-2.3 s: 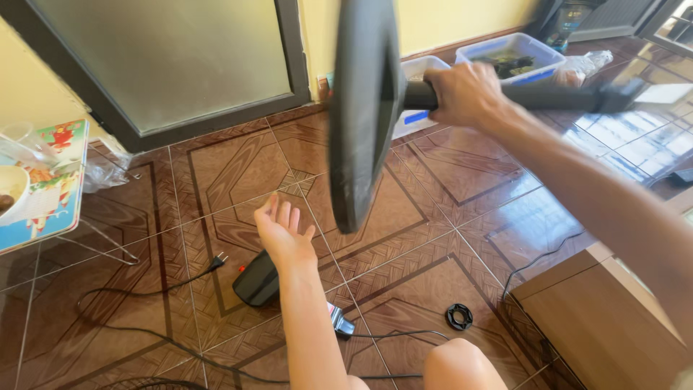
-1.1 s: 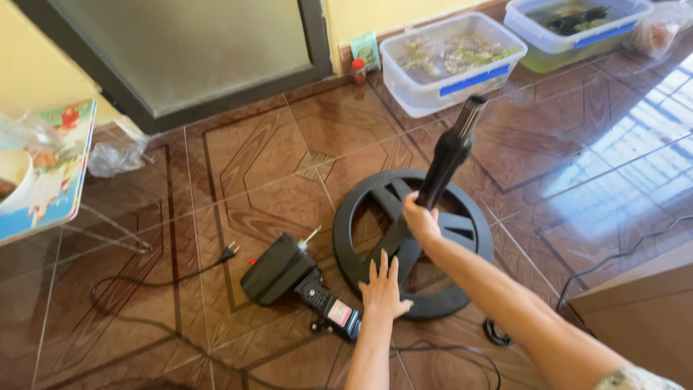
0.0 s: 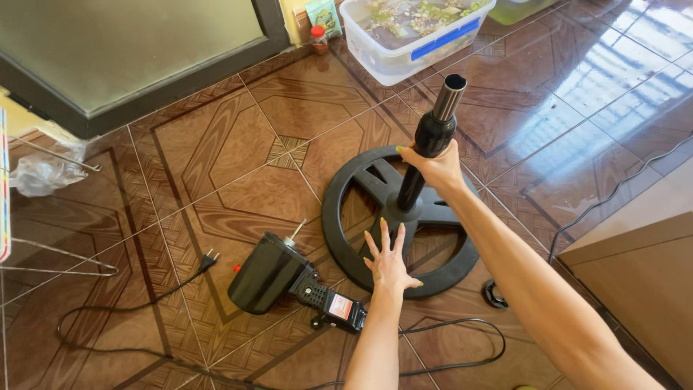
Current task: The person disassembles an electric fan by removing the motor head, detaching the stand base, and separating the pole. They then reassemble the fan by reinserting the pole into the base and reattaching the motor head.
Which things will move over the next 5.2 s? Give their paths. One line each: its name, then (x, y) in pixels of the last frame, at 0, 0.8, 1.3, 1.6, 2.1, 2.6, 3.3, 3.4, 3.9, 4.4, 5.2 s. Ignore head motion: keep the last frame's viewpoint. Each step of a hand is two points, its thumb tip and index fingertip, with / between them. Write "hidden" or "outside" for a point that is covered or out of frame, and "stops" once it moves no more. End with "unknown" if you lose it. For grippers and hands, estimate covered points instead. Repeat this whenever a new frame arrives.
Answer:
black fan pole with chrome tip: (423, 157) (428, 150) (424, 150) (426, 147) (427, 146) (426, 146) (426, 142) (424, 142) (416, 152) (417, 155) (422, 143)
black tapered pole collar: (435, 131) (436, 122) (434, 127) (434, 123) (436, 121) (434, 124) (434, 117) (433, 117) (421, 127) (426, 126) (429, 116)
left hand: (418, 288)/(401, 224) (421, 288)/(403, 222) (422, 288)/(402, 221) (422, 288)/(403, 221) (422, 287)/(402, 221) (423, 288)/(404, 219) (422, 285)/(403, 217) (422, 286)/(402, 218) (410, 276)/(394, 221) (431, 191)/(393, 168) (422, 228)/(384, 190)
right hand: (401, 151)/(411, 150) (401, 139)/(429, 134) (403, 156)/(412, 145) (414, 163)/(414, 147) (408, 121)/(422, 129) (406, 148)/(415, 135) (408, 117)/(423, 116) (407, 123)/(420, 124) (398, 139)/(409, 137) (402, 132)/(421, 130) (403, 132)/(417, 133)

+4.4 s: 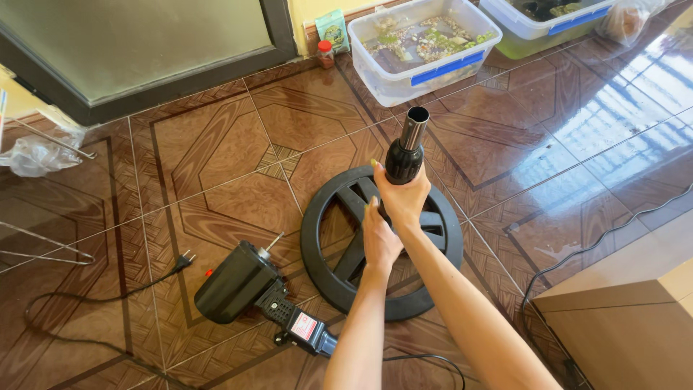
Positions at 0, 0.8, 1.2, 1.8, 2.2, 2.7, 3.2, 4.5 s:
black fan pole with chrome tip: (396, 186) (399, 176) (401, 173) (399, 173) (403, 172) stops
black tapered pole collar: (404, 160) (409, 150) (411, 146) (408, 148) (413, 148) (411, 144) (412, 144) (416, 142)
left hand: (410, 222)/(374, 195) (400, 257)/(366, 214) (394, 268)/(368, 214) (395, 268)/(367, 216) (398, 267)/(370, 215) (397, 264)/(369, 213) stops
right hand: (377, 164)/(397, 164) (381, 163)/(396, 166) (380, 170)/(390, 166) (374, 155)/(393, 156) (381, 172)/(393, 160) (375, 156)/(408, 151) (379, 164)/(390, 161) (390, 181)/(392, 159)

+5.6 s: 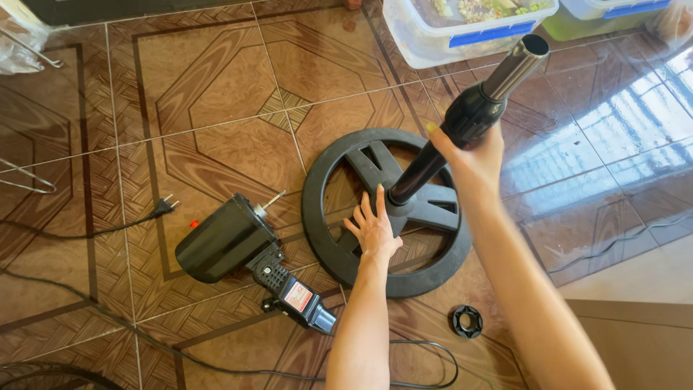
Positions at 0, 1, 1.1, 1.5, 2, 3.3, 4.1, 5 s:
round black fan base: (388, 211) (391, 210) (391, 211) (390, 210) (391, 210) (389, 211) (388, 208) (389, 227)
black fan pole with chrome tip: (447, 146) (450, 143) (452, 143) (448, 139) (450, 144) (444, 142) (484, 132) (475, 229)
black tapered pole collar: (474, 113) (477, 111) (480, 111) (474, 106) (478, 113) (471, 108) (559, 44) (484, 174)
left hand: (403, 242)/(380, 185) (405, 242)/(380, 186) (405, 243)/(379, 186) (405, 244)/(380, 186) (405, 244)/(380, 186) (401, 242)/(378, 186) (403, 243)/(379, 188) (413, 230)/(409, 213)
right hand: (429, 134)/(450, 112) (429, 141)/(442, 118) (434, 132)/(453, 117) (422, 114)/(434, 121) (435, 149)/(441, 128) (417, 126)/(445, 126) (484, 147)/(490, 127) (445, 220)/(451, 208)

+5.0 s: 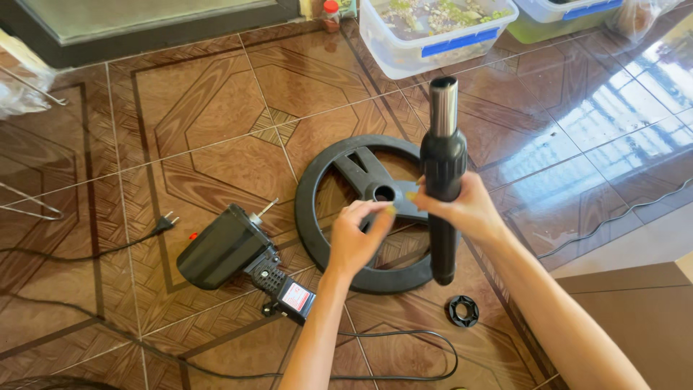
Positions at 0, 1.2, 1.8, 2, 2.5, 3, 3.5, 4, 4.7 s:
black fan pole with chrome tip: (443, 206) (425, 242) (420, 282) (421, 227) (413, 236) (410, 224) (409, 252) (384, 261) (399, 260)
black tapered pole collar: (444, 157) (478, 210) (475, 239) (474, 192) (456, 209) (442, 200) (422, 213) (389, 215) (423, 230)
left hand: (391, 216)/(387, 201) (451, 272)/(441, 259) (427, 356)/(443, 335) (449, 281)/(416, 237) (444, 266)/(432, 256) (439, 250)/(410, 234) (438, 279)/(433, 256) (421, 267)/(410, 265) (431, 272)/(415, 260)
right hand: (415, 201)/(420, 191) (420, 214)/(427, 189) (471, 256)/(428, 224) (436, 188)/(439, 168) (407, 216)/(416, 190) (402, 191)/(414, 185) (404, 212)/(388, 195) (433, 186)/(434, 149) (430, 232)/(443, 170)

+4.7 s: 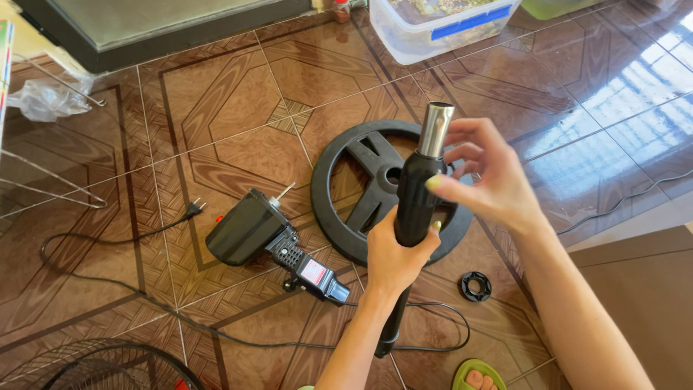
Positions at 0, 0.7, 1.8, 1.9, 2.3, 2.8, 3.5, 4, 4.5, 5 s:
round black fan base: (390, 192) (390, 192) (390, 192) (390, 192) (390, 192) (385, 214) (380, 221) (382, 223) (385, 215) (385, 215)
black fan pole with chrome tip: (412, 230) (420, 224) (356, 338) (359, 337) (366, 333) (379, 346) stops
black tapered pole collar: (422, 179) (456, 157) (504, 205) (501, 220) (491, 238) (485, 264) (485, 264) (485, 264) (499, 249) (436, 243)
black wire fan guard: (103, 370) (103, 370) (103, 370) (103, 370) (103, 370) (103, 370) outside (152, 352) (157, 339) (157, 339)
red fan blade: (182, 386) (182, 386) (182, 386) (182, 386) (182, 386) (182, 386) outside (224, 350) (270, 323) (249, 309)
left hand: (436, 227)/(422, 218) (434, 242)/(419, 231) (406, 344)/(388, 311) (409, 343)/(388, 309) (399, 332)/(381, 310) outside outside outside (270, 281)/(243, 278) (261, 276)/(250, 248)
right hand: (432, 186)/(445, 130) (448, 181)/(457, 113) (495, 202)/(510, 193) (489, 216)/(504, 215) (479, 242)/(503, 226) (379, 242)/(387, 212) (353, 271)/(356, 238) (369, 276)/(367, 240) (489, 248)/(498, 226) (441, 257)/(441, 236)

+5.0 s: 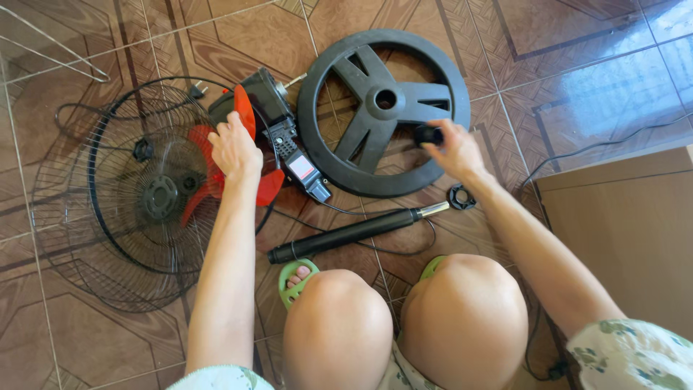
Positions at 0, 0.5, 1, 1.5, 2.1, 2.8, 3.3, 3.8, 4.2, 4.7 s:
black tapered pole collar: (429, 135) (404, 140) (402, 146) (402, 146) (402, 146) (410, 139) (414, 129) stops
black plastic ring nut: (461, 197) (461, 197) (461, 197) (463, 193) (443, 141) (448, 157) stops
red fan blade: (231, 173) (216, 175) stops
left hand: (245, 146)/(233, 115) (275, 116)/(250, 98) (323, 124)/(290, 84) (315, 135)/(292, 84) (308, 142)/(295, 81) (299, 143)/(299, 82) (342, 128)/(322, 103) (322, 164)/(294, 135) (315, 176)/(265, 149) (316, 179)/(268, 150)
right hand: (430, 148)/(435, 126) (403, 151)/(402, 123) (436, 128)/(466, 128) (450, 196)/(475, 170) (429, 133)/(439, 120) (414, 133)/(414, 116) (410, 84)/(418, 70) (402, 127)/(405, 82) (409, 131)/(408, 88) (416, 115)/(427, 87)

